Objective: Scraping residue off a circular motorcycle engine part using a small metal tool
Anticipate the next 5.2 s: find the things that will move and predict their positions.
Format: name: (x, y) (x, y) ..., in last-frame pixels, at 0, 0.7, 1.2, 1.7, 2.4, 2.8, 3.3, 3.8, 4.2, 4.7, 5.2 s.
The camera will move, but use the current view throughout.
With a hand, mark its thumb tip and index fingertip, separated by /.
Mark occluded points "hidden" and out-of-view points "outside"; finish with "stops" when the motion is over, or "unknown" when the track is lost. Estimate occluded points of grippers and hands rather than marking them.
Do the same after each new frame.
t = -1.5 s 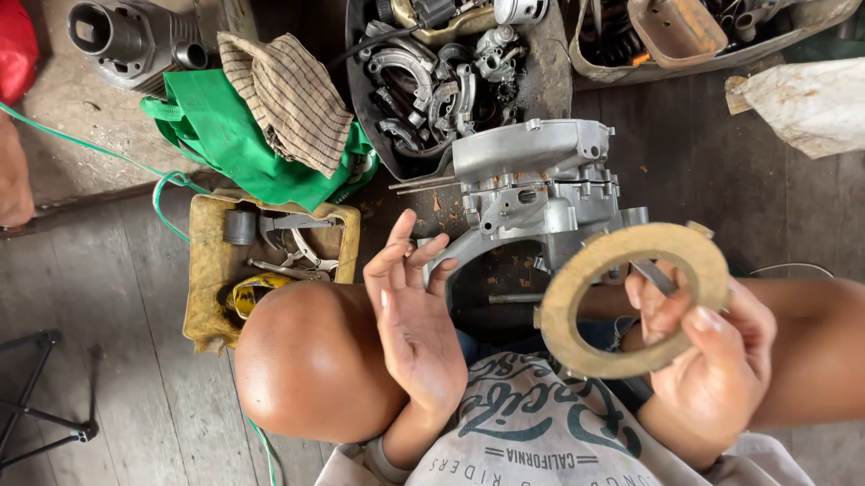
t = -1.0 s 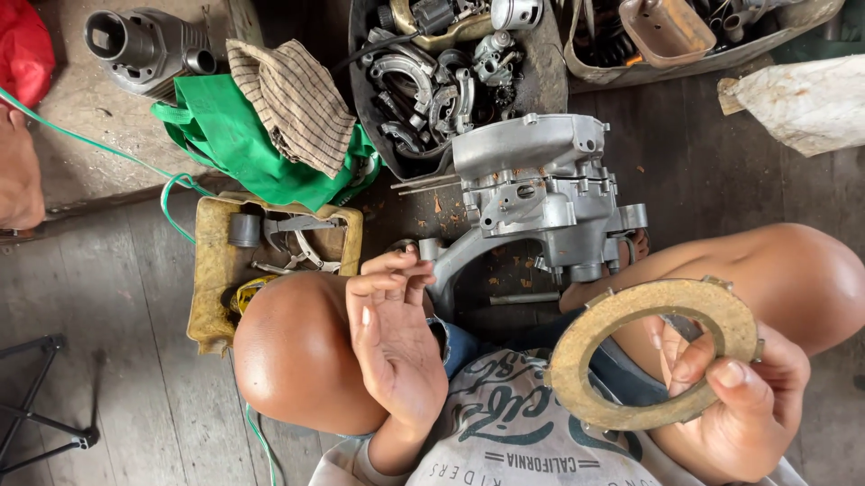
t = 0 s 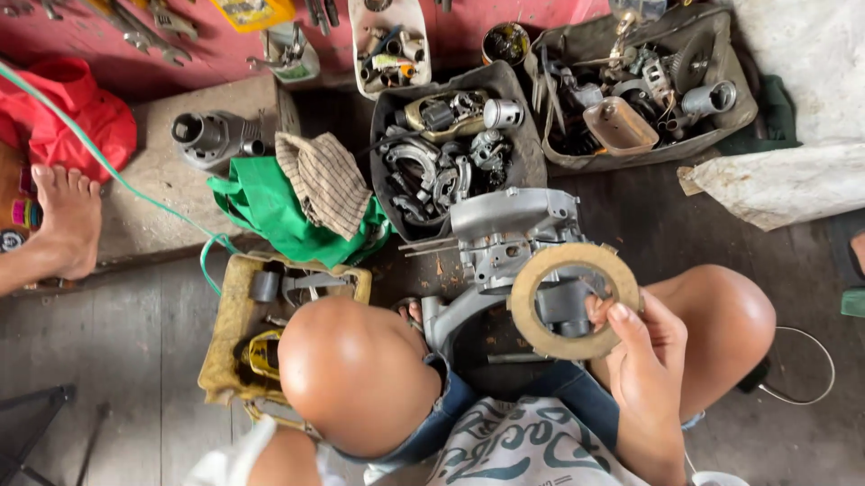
brown clutch friction plate ring: (574, 301) (601, 322) (587, 326) (580, 293) (595, 264) (603, 243) (566, 235) (544, 235) (516, 252) (505, 247) (512, 254)
small flat metal scraper blade: (595, 285) (614, 311) (605, 315) (596, 282) (613, 260) (631, 230) (665, 232) (705, 235) (700, 235) (690, 242) (684, 250)
right hand: (617, 307)/(600, 320) (645, 326)/(629, 342) (631, 329)/(617, 335) (609, 302)/(594, 316) (636, 267)/(621, 274) (655, 260)/(631, 265) (561, 279)/(570, 267) (674, 247)/(641, 269) (669, 248)/(704, 235) (666, 248)/(701, 244) (666, 258)/(690, 252)

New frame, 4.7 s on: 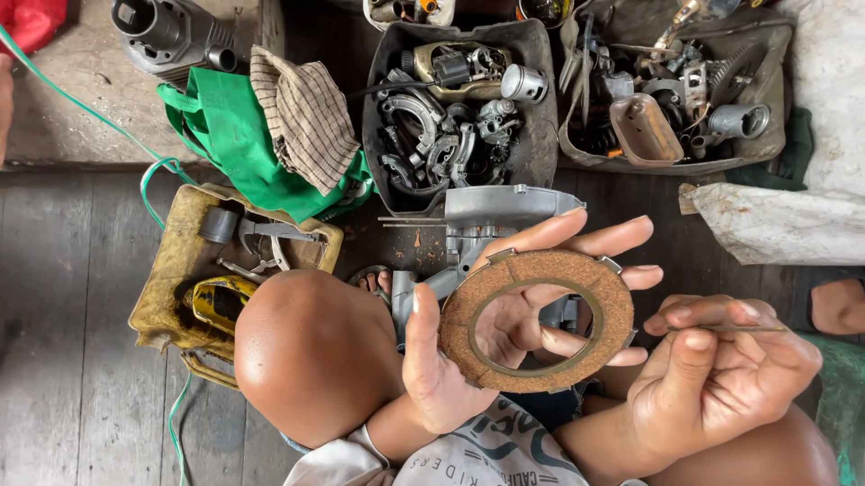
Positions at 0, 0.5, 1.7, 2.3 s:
brown clutch friction plate ring: (537, 320) (545, 332) (503, 306) (485, 366)
small flat metal scraper blade: (737, 328) (726, 335) (649, 247) (601, 332)
left hand: (425, 287)/(580, 214) (436, 298)/(590, 231) (442, 295)/(480, 242) (402, 356)/(480, 270)
right hand: (707, 330)/(744, 330) (704, 341)/(730, 336) (651, 264)/(679, 220) (627, 352)/(638, 320)

